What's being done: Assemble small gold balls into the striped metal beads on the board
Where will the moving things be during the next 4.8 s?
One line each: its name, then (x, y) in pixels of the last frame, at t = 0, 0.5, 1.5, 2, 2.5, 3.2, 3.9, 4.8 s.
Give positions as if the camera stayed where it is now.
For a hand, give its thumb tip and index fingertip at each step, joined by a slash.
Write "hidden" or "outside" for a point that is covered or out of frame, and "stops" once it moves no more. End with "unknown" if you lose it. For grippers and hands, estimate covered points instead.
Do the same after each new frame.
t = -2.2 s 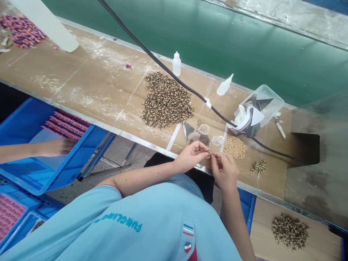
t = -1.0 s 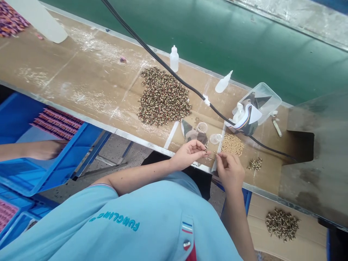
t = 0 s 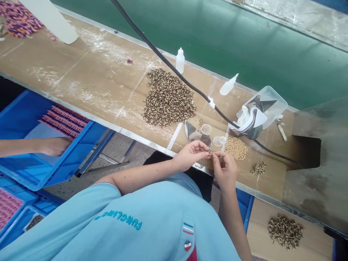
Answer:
right hand: (215, 155)/(212, 155) (214, 156)/(212, 155) (214, 158)/(211, 157) (213, 158)/(212, 158) (216, 156)/(214, 158) (214, 157)/(212, 159) (214, 158)/(210, 160) (213, 163)/(211, 156)

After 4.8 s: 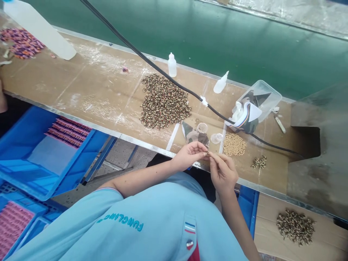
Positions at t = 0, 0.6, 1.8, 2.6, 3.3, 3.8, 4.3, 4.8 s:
striped metal bead: hidden hidden hidden (187, 134) (195, 134) stops
thin needle applicator: hidden hidden (205, 156) (205, 156) hidden hidden (202, 133) (199, 136)
left hand: (210, 154)/(206, 152) (210, 156)/(206, 155) (165, 124)/(168, 126) (187, 133)/(186, 132) (194, 136)/(192, 134) stops

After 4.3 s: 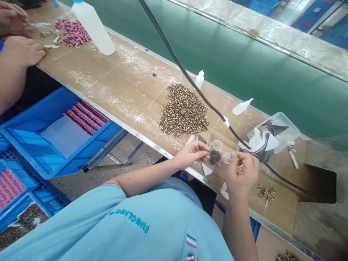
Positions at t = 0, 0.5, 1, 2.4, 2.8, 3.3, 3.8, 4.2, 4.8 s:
striped metal bead: (209, 151) (210, 152) (210, 153) (210, 153) (210, 154) (210, 153) (211, 155) (213, 158) (216, 167)
thin needle applicator: (220, 152) (217, 154) (216, 156) (216, 155) (216, 155) (217, 154) (220, 167) (222, 177) (222, 177)
left hand: (210, 152)/(207, 151) (211, 154)/(207, 152) (211, 155)/(207, 153) (211, 155)/(207, 153) (211, 155)/(207, 153) (211, 155)/(207, 153) (211, 156)/(207, 153) (214, 159)/(208, 155) (218, 169)/(213, 165)
right hand: (232, 154)/(231, 156) (227, 157)/(225, 158) (222, 158)/(221, 158) (224, 157)/(223, 158) (224, 157)/(222, 158) (226, 156)/(225, 157) (224, 159)/(223, 156) (245, 185)/(242, 185) (239, 180)/(236, 179)

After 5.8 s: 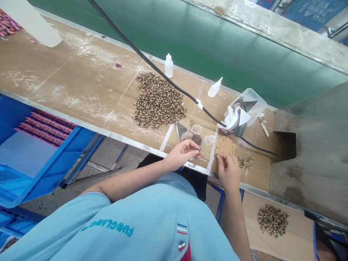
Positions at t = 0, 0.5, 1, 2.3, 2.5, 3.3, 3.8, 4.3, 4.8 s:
left hand: (203, 152)/(198, 150) (204, 153)/(199, 151) (205, 154)/(200, 151) (210, 158)/(202, 154) (207, 155)/(201, 153) (205, 156)/(202, 154) (206, 157)/(201, 154) (205, 155)/(200, 154) (205, 158)/(201, 156)
right hand: (219, 156)/(217, 158) (207, 155)/(205, 155) (207, 156)/(204, 156) (207, 157)/(204, 156) (210, 156)/(206, 158) (206, 157)/(204, 159) (206, 157)/(203, 159) (205, 163)/(201, 156) (205, 160)/(205, 159)

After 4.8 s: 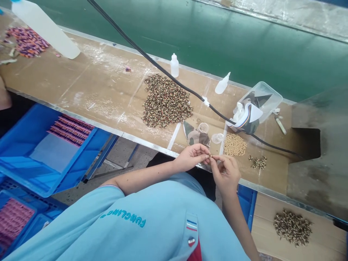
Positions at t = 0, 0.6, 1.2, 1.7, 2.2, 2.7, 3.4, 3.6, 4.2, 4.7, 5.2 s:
striped metal bead: hidden hidden hidden hidden hidden (178, 129) (196, 133) (194, 134) stops
thin needle applicator: hidden hidden hidden (208, 158) (208, 158) hidden hidden hidden (200, 135) (199, 136) (203, 134)
left hand: (212, 156)/(209, 155) (213, 158)/(209, 156) (214, 158)/(210, 156) (200, 152)/(198, 152) (164, 127)/(167, 128) (177, 130)/(178, 130) (196, 134)/(195, 133) (196, 135)/(194, 135) stops
right hand: (213, 159)/(212, 158) (213, 161)/(211, 159) (259, 162)/(258, 163) (240, 156)/(243, 153) (229, 150)/(230, 148) (203, 132)/(204, 132) (204, 130)/(204, 130) (207, 129)/(208, 131) (209, 134)/(208, 137) (207, 135)/(207, 138) (213, 133)/(212, 134)

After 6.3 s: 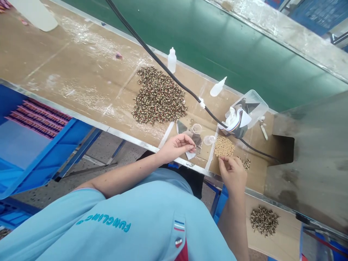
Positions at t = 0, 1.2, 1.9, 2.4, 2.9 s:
right hand: (220, 158)/(219, 159) (219, 157)/(218, 158) (217, 156)/(217, 158) (212, 155)/(211, 157) (200, 151)/(199, 151)

